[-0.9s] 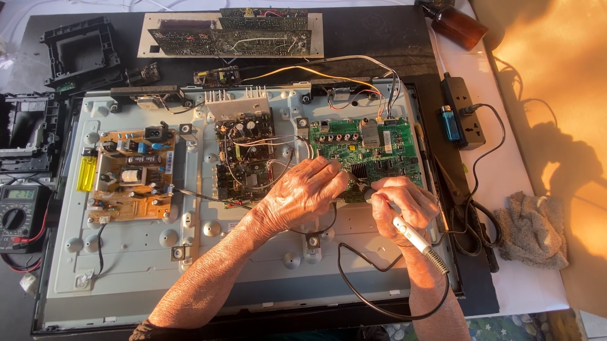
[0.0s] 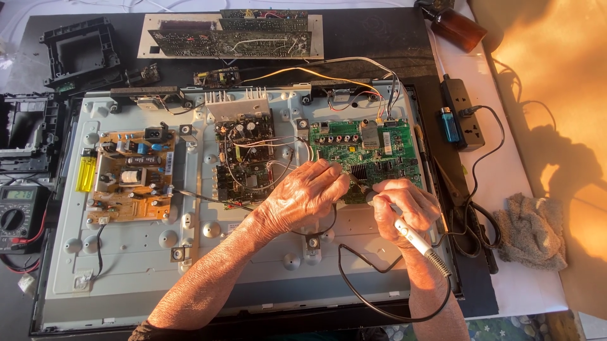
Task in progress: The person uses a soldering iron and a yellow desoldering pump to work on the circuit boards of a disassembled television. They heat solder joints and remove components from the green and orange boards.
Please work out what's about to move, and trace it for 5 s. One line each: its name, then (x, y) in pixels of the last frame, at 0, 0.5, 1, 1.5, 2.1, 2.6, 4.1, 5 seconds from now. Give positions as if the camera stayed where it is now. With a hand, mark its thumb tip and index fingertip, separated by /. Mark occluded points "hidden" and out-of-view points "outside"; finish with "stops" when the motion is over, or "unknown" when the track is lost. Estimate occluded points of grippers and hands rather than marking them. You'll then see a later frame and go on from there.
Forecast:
left hand: (327, 184)/(347, 178) (329, 184)/(348, 180) (329, 182)/(347, 178) (337, 183)/(349, 178) (334, 182)/(349, 180) (336, 183)/(347, 180) (340, 181)/(349, 176) (343, 177)/(348, 174)

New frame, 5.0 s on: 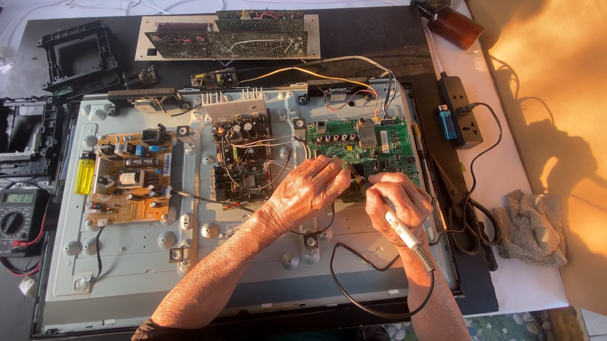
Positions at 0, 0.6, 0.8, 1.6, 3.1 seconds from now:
white-handled soldering iron: (394, 220) (393, 218) (403, 220) (413, 220) (459, 205)
left hand: (341, 176)/(345, 173) (343, 173)/(348, 169) (341, 174)/(347, 171) (338, 179)/(345, 174) (344, 184)/(369, 176)
right hand: (369, 189)/(375, 195) (368, 187)/(374, 194) (383, 186)/(384, 196) (397, 189)/(391, 196) (426, 190)/(428, 186)

